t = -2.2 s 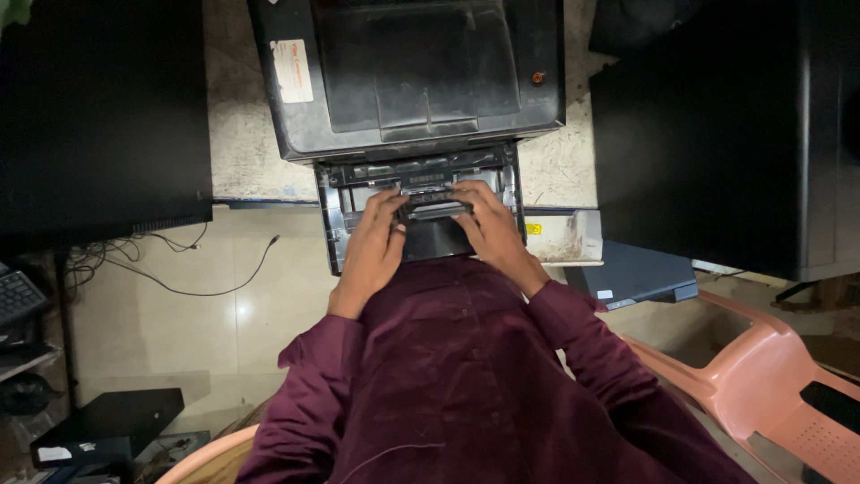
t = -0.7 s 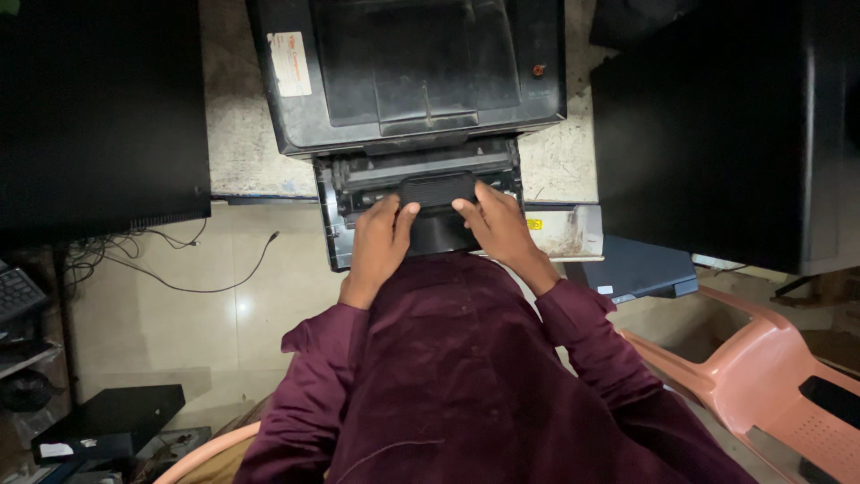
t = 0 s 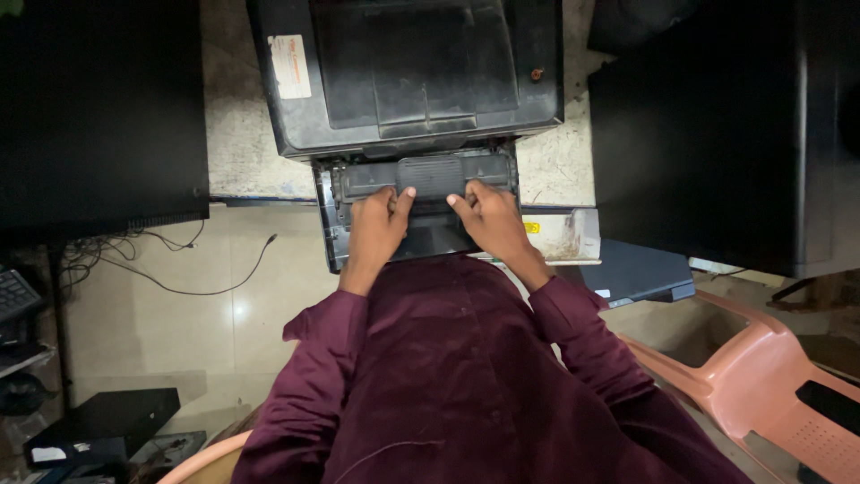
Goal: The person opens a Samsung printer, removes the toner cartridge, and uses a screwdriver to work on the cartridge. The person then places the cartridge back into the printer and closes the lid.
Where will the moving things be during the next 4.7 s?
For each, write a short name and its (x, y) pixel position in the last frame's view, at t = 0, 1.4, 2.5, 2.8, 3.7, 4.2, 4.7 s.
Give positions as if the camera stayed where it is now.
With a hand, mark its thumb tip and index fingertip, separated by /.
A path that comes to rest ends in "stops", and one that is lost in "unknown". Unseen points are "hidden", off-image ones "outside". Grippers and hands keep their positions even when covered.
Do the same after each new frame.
black toner cartridge with green drum: (427, 183) (426, 189) (434, 208) (438, 223) (442, 215) (450, 188) (463, 124)
left hand: (413, 187)/(398, 209) (336, 172)/(332, 178) (348, 214)/(341, 211) (346, 233)/(338, 230) (323, 237)/(306, 223) (289, 213)/(277, 192) (378, 241)/(338, 158)
right hand: (450, 196)/(470, 200) (512, 144)/(507, 160) (527, 169)/(517, 179) (531, 189)/(522, 195) (554, 192)/(552, 164) (604, 162)/(575, 140) (658, 105)/(626, 89)

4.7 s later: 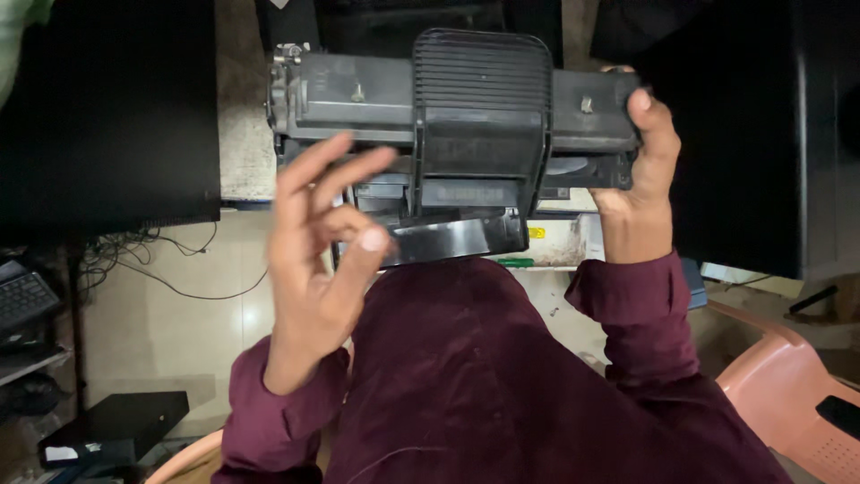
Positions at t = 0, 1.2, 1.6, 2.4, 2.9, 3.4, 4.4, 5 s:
black toner cartridge with green drum: (457, 124) (477, 103) (473, 101) (473, 108) (457, 101) (435, 92) (432, 107) (430, 108)
left hand: (372, 222)/(336, 149) (426, 267)/(447, 225) (430, 272)/(447, 194) (444, 184)/(447, 187) (429, 177)/(433, 183) (415, 174)/(417, 179) (401, 184)/(414, 189) (386, 181)/(404, 190)
right hand: (640, 98)/(610, 85) (697, 73)/(656, 64) (684, 90)/(652, 71) (663, 133)/(643, 84) (660, 124)/(603, 70) (684, 99)/(620, 59) (591, 193)/(607, 100) (583, 205)/(609, 110)

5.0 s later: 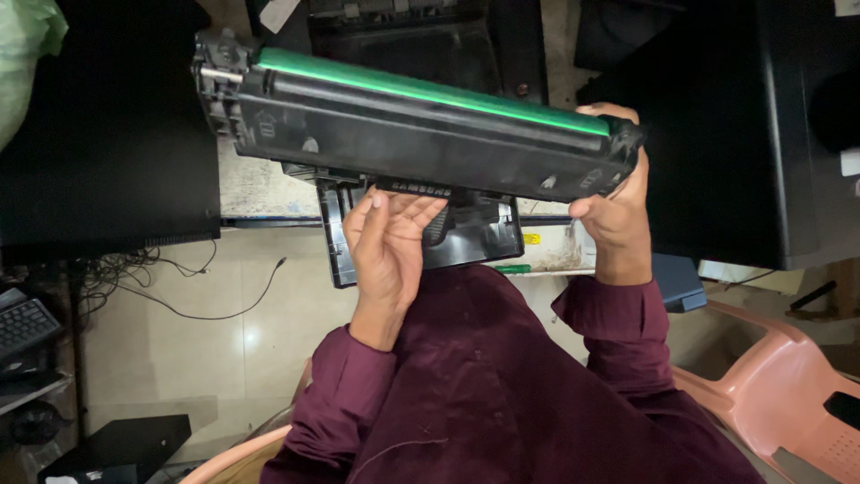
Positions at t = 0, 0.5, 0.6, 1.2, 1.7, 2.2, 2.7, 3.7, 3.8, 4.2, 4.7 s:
black toner cartridge with green drum: (419, 124) (410, 155) (410, 159) (406, 179) (388, 226) (386, 263) (390, 271) (395, 218) (390, 210) (395, 204) (442, 199)
left hand: (380, 194)/(397, 203) (390, 230)/(399, 164) (396, 230)/(411, 169) (389, 232)/(399, 179) (352, 283)/(407, 159) (372, 335)/(429, 193) (343, 349)/(405, 201) (391, 299)/(416, 159) (387, 283)/(403, 151) (411, 266)/(396, 149) (484, 270)/(471, 222)
right hand: (569, 211)/(590, 120) (534, 231)/(564, 138) (532, 233)/(565, 144) (522, 234)/(554, 162) (593, 278)/(589, 215) (540, 286)/(529, 131) (531, 282)/(490, 183) (552, 222)/(545, 146) (574, 196)/(556, 132) (546, 179)/(500, 172) (520, 160)/(475, 170)

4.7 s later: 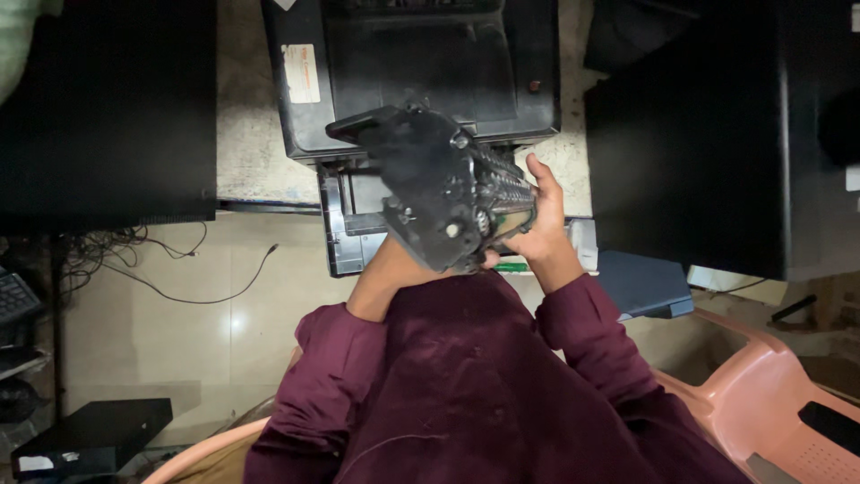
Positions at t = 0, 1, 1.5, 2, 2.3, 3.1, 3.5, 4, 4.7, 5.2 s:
black toner cartridge with green drum: (450, 191) (416, 169) (393, 178) (393, 184) (401, 189) (405, 184) (397, 206) (377, 269) (414, 279) (409, 306)
left hand: (489, 266)/(479, 216) (430, 239)/(425, 110) (305, 184)/(365, 114) (307, 183)/(383, 126) (309, 189)/(381, 127) (397, 229)/(420, 117) (365, 153)/(419, 116) (337, 224)/(386, 198) (374, 237)/(397, 244) (367, 263)/(390, 274)
right hand: (531, 157)/(484, 164) (577, 179)/(531, 166) (601, 255)/(503, 193) (575, 290)/(502, 213) (570, 290)/(491, 215) (550, 190)/(530, 172) (560, 203)/(544, 179) (517, 308)/(551, 246) (550, 299)/(546, 250) (554, 335)/(539, 275)

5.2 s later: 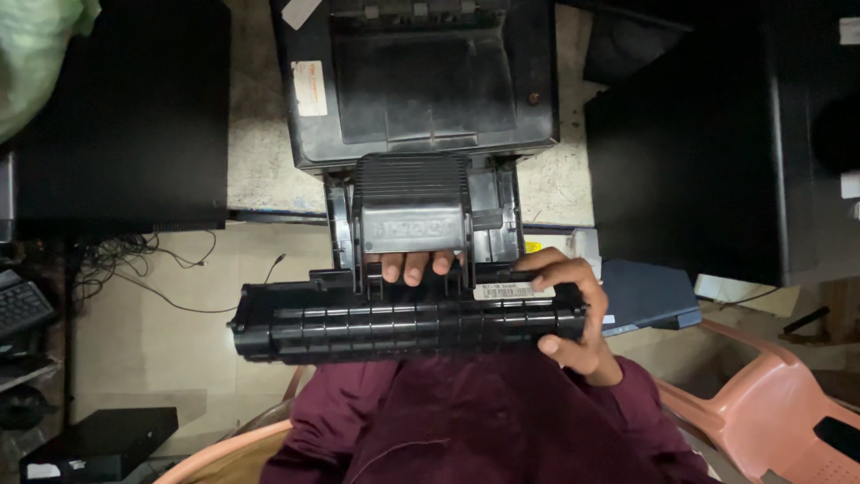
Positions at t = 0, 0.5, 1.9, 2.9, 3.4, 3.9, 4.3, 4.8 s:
black toner cartridge with green drum: (410, 312) (443, 350) (421, 253) (429, 194) (446, 161) (431, 135) (451, 137) (466, 137)
left hand: (369, 269)/(391, 280) (401, 301)/(444, 320) (426, 202)/(444, 208) (339, 182)/(345, 174) (359, 190)/(365, 182) (450, 187)/(426, 150) (404, 104)/(426, 111) (405, 88)/(450, 93)
right hand: (555, 341)/(539, 280) (516, 226)/(491, 228) (527, 321)/(504, 222) (547, 280)/(510, 207) (547, 259)/(512, 177) (463, 249)/(526, 134) (573, 236)/(526, 158) (582, 242)/(519, 157)

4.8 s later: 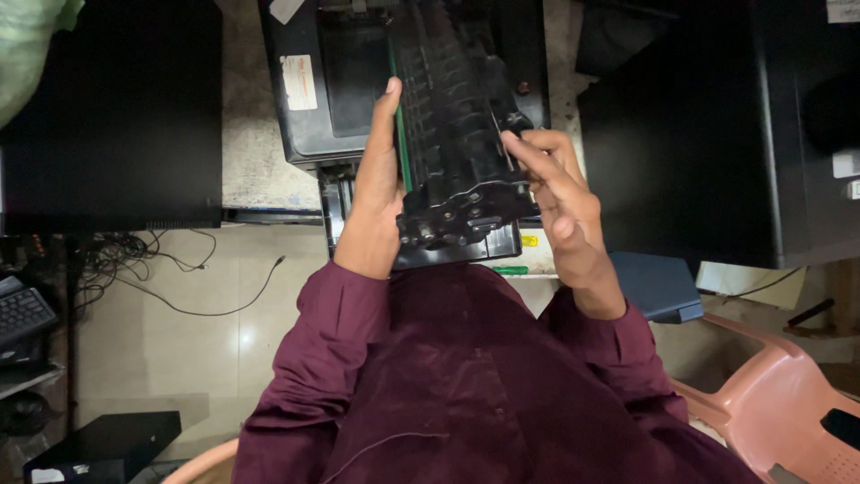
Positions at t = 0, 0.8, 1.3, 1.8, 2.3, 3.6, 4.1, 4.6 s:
black toner cartridge with green drum: (454, 128) (519, 134) (594, 185) (565, 156) (565, 146) (578, 125) stops
black Samsung printer: (363, 65) (363, 65) (363, 65) (363, 65) (363, 65) (420, 48) (414, 51) (364, 73)
left hand: (394, 82)/(438, 87) (570, 237)/(511, 152) (505, 289)/(510, 239) (364, 255)/(367, 239) (335, 259)/(331, 255) (282, 65)/(279, 51) (318, 0)/outside (281, 141)/(206, 112)
right hand: (567, 220)/(506, 145) (549, 193)/(532, 156) (622, 222)/(609, 205) (584, 167)/(575, 168) (582, 157)/(588, 156) (524, 153)/(558, 118) (515, 150)/(552, 129) (494, 92)/(527, 41)

